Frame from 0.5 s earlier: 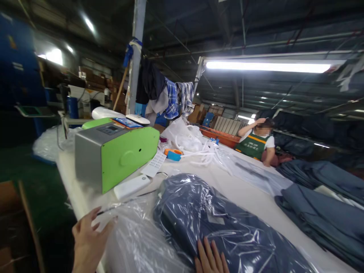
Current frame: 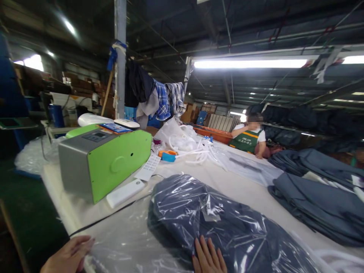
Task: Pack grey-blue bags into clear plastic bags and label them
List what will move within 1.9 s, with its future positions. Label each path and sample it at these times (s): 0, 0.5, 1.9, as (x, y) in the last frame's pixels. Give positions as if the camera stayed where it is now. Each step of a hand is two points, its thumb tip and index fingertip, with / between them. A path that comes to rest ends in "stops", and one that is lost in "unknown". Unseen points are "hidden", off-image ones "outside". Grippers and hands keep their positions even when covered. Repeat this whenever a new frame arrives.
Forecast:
grey-blue fabric bag: (219, 224) (219, 224) (221, 240)
clear plastic bag: (196, 231) (220, 257) (221, 248)
right hand: (195, 250)/(194, 237) (187, 254)/(192, 236) (216, 225)/(215, 217)

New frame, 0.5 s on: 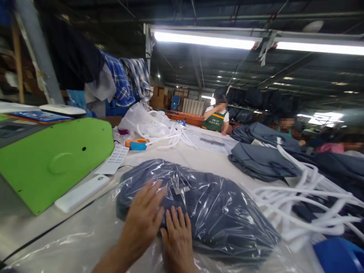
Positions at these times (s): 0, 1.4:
left hand: (166, 205)/(172, 191) (165, 221)/(173, 208)
right hand: (160, 229)/(165, 213) (185, 198)/(185, 191)

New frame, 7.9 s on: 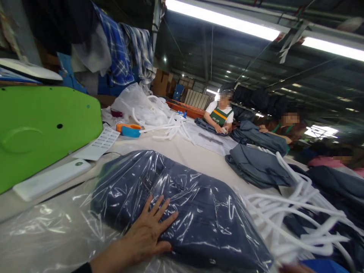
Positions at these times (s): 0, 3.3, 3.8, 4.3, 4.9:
white barcode label sheet: (100, 144) (179, 190) (178, 192) stops
left hand: (170, 248)/(179, 214) (179, 182)/(181, 178) (178, 183)/(182, 178) (180, 183)/(181, 184) (180, 183)/(180, 187)

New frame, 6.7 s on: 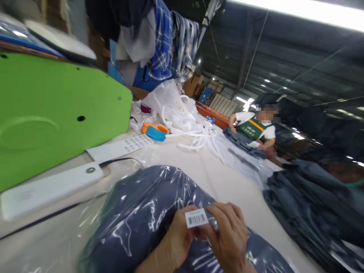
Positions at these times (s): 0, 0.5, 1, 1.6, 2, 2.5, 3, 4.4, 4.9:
small barcode sticker: (196, 218) (226, 245) (221, 242) (230, 237) (228, 238) (221, 243) (217, 243) (212, 240) (212, 240)
left hand: (202, 209)/(203, 218) (220, 237)/(213, 243) (218, 238)/(211, 240) (218, 242)/(216, 231) outside outside outside outside outside
right hand: (204, 219)/(207, 212) (231, 251)/(232, 252) (234, 254)/(227, 245) (233, 232)/(232, 240) (231, 233)/(229, 241) (222, 236)/(221, 244) (218, 236)/(217, 244) outside unknown

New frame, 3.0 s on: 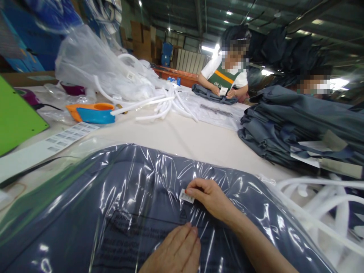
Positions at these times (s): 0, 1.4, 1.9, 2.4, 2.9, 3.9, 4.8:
grey-blue fabric bag: (154, 220) (154, 220) (154, 220) (154, 220) (154, 220) (154, 220) (207, 234)
clear plastic bag: (151, 226) (151, 226) (151, 226) (169, 261) (176, 271) outside (184, 267)
left hand: (194, 251)/(199, 243) (193, 264)/(202, 246) outside/(206, 255) outside/(208, 268) outside/(202, 255) outside/(207, 265) (76, 256)/(73, 220)
right hand: (187, 191)/(188, 197) (213, 228)/(207, 223) outside unknown

